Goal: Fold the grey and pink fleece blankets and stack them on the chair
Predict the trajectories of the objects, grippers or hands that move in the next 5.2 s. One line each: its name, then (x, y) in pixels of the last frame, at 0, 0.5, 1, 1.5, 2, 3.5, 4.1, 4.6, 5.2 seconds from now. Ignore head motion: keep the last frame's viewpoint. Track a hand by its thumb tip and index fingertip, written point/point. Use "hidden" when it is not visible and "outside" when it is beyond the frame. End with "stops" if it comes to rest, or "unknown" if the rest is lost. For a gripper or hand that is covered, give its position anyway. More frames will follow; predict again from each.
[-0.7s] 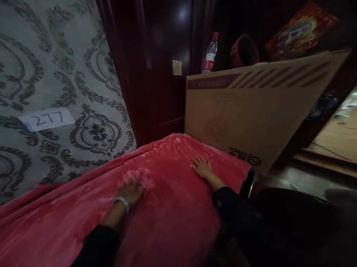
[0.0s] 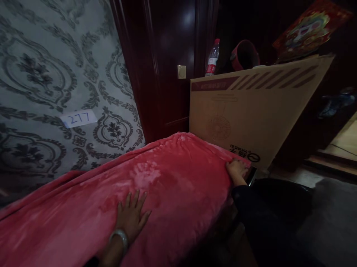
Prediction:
pink fleece blanket: (137, 197) (149, 211) (149, 211) (150, 211) (150, 210) (153, 201) (152, 213) (143, 223) (141, 228)
left hand: (147, 210)/(145, 195) (153, 217)/(149, 198) outside outside outside unknown
right hand: (228, 162)/(232, 161) (182, 175)/(179, 166) (174, 190)/(170, 183) (165, 192)/(163, 186) (147, 196)/(148, 198) (162, 208)/(162, 206) (159, 210)/(158, 207) (144, 200)/(142, 202) (141, 203)/(139, 207)

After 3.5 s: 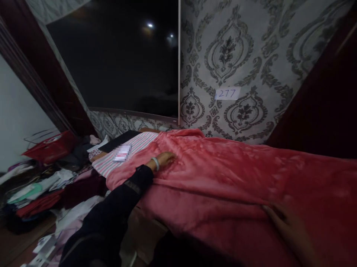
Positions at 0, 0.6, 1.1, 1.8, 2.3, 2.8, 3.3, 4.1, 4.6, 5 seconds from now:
pink fleece blanket: (240, 189) (241, 197) (232, 195) (228, 196) (228, 196) (222, 192) (225, 183) (230, 186) (226, 188) (225, 191)
right hand: (265, 207)/(261, 204) (261, 204)/(257, 201) (250, 182)/(245, 181) (246, 181)/(241, 182) (243, 183)/(242, 188) (242, 182)/(243, 188) (329, 204)/(315, 192) (306, 217)/(299, 195) (341, 209)/(327, 203) (356, 230)/outside

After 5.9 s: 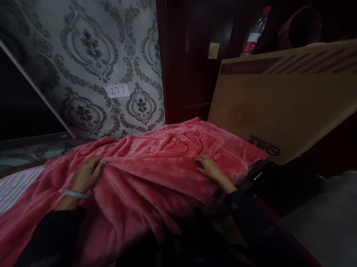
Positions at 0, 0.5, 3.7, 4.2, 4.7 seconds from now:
pink fleece blanket: (145, 178) (147, 176) (163, 166) (157, 169) (154, 178)
left hand: (105, 161)/(104, 164) (108, 163)/(108, 165) (84, 163)/(84, 163) unknown
right hand: (197, 168)/(193, 162) (208, 154)/(206, 154) unknown

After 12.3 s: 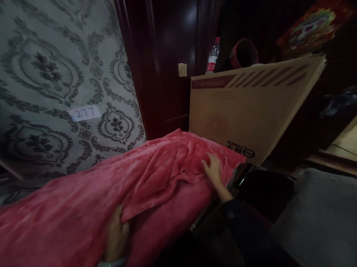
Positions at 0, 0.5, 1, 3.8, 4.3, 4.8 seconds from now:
pink fleece blanket: (134, 193) (137, 189) (135, 189) hidden hidden (142, 191)
left hand: (124, 217)/(126, 207) (109, 216)/(109, 208) (110, 216)/(111, 207) unknown
right hand: (202, 162)/(201, 157) (210, 147)/(210, 148) (213, 158)/(214, 160) unknown

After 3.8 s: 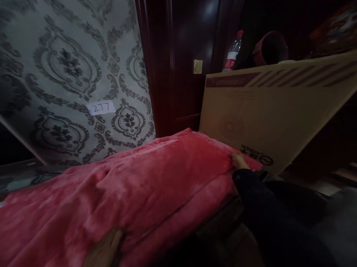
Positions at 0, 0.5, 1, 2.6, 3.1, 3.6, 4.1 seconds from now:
pink fleece blanket: hidden hidden (149, 186) (166, 169) (167, 172) (164, 171) (164, 175)

